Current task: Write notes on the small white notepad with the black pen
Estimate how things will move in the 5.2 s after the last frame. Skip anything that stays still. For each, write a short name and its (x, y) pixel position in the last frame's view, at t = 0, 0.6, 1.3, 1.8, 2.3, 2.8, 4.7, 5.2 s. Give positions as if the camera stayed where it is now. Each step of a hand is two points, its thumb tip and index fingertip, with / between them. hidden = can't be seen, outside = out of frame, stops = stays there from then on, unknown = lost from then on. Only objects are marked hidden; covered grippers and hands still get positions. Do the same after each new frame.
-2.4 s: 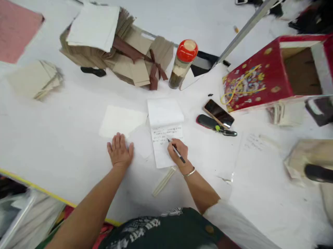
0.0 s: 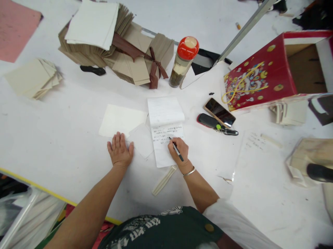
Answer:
black pen: (176, 149) (178, 150) (178, 150) (178, 150) (179, 150) (172, 156) (189, 195) (205, 191)
left hand: (132, 144)/(122, 134) (132, 143)/(122, 134) (132, 143)/(122, 134) (132, 144)/(122, 134) (132, 144)/(122, 134) (132, 144)/(122, 134) (86, 242)/(94, 223) (86, 240)/(93, 218)
right hand: (172, 142)/(172, 144) (173, 142)/(173, 144) (173, 142)/(173, 144) (174, 142)/(173, 144) (174, 142)/(174, 143) (165, 149)/(166, 149) (193, 198)/(190, 186) (208, 192)/(205, 181)

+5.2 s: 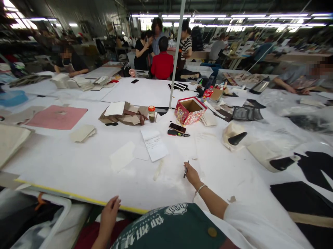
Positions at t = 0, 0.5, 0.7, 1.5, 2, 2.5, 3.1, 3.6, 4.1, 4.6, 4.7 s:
black pen: (186, 169) (176, 153) (177, 155) (188, 145) (174, 145) (162, 146) (163, 151) stops
left hand: (119, 200)/(119, 199) (154, 179)/(152, 174) (158, 175)/(155, 171) (156, 176)/(156, 178) (150, 158)/(148, 156) (152, 157)/(148, 151) stops
right hand: (187, 168)/(184, 164) (179, 155)/(175, 149) (176, 157)/(175, 153) (187, 145)/(186, 145) (174, 145)/(171, 144) (159, 144)/(158, 143) (160, 149)/(159, 150) stops

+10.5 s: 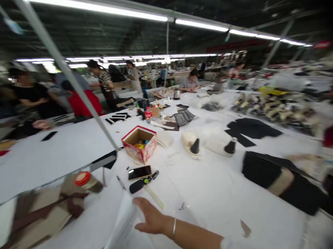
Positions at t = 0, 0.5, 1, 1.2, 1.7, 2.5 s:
black pen: (121, 183) (121, 183) (121, 183) (121, 183) (121, 183) (124, 170)
small white notepad: (125, 225) outside outside outside outside (114, 206)
right hand: (138, 231)/(134, 202) outside outside outside outside (125, 177)/(127, 176)

